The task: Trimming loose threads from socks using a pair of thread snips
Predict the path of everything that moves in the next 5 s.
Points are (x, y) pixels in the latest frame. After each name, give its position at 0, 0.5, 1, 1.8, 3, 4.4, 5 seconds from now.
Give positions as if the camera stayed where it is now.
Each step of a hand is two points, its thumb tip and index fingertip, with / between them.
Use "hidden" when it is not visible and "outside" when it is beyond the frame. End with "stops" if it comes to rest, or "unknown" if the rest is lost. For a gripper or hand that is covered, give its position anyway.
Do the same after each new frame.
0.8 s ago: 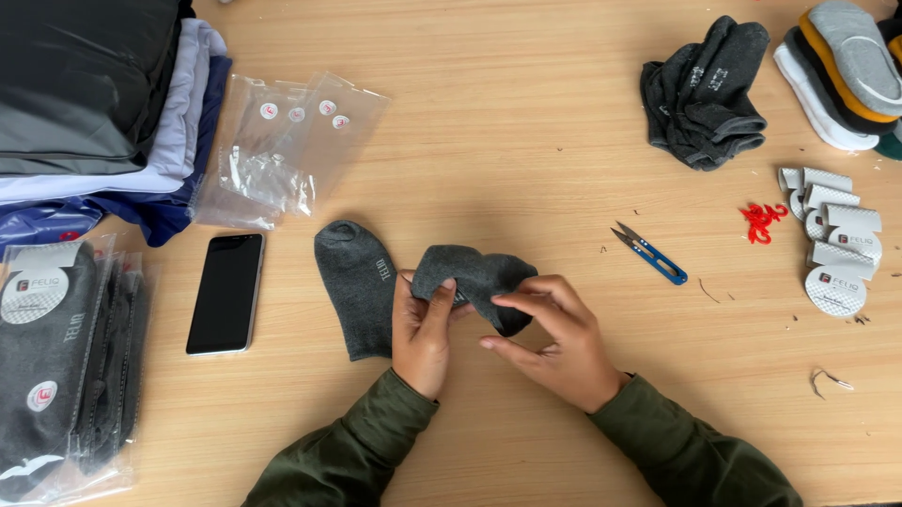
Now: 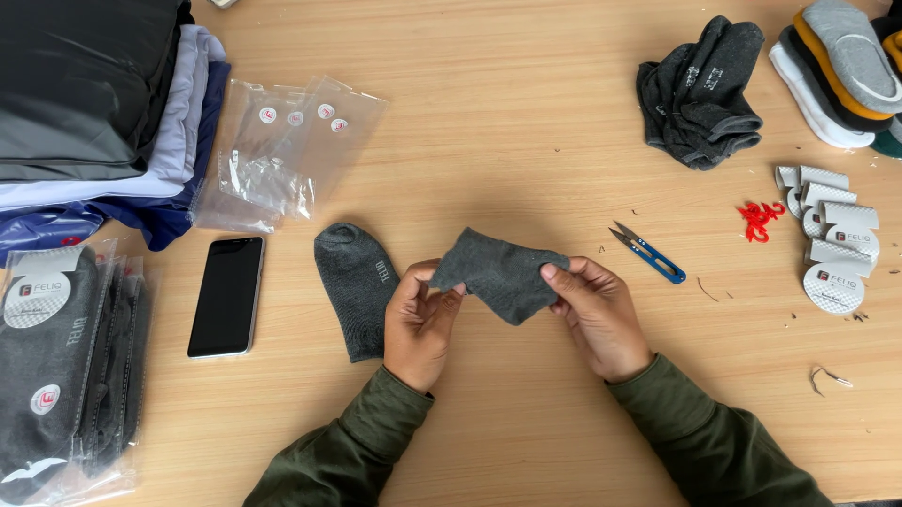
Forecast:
dark gray ankle sock: (502, 275) (511, 285) (510, 296) (498, 281) (497, 283) (509, 272) (509, 279)
left hand: (467, 285)/(460, 282) (459, 298)/(471, 311) (495, 307)/(483, 290) (439, 265)/(441, 268) (420, 258)/(427, 289) (434, 271)/(441, 257) (436, 295)/(445, 274)
right hand: (542, 268)/(544, 269) (553, 278)/(546, 284) (539, 296)/(539, 299) (574, 250)/(561, 256) (558, 261)/(548, 257) (575, 285)/(552, 245) (572, 290)/(544, 249)

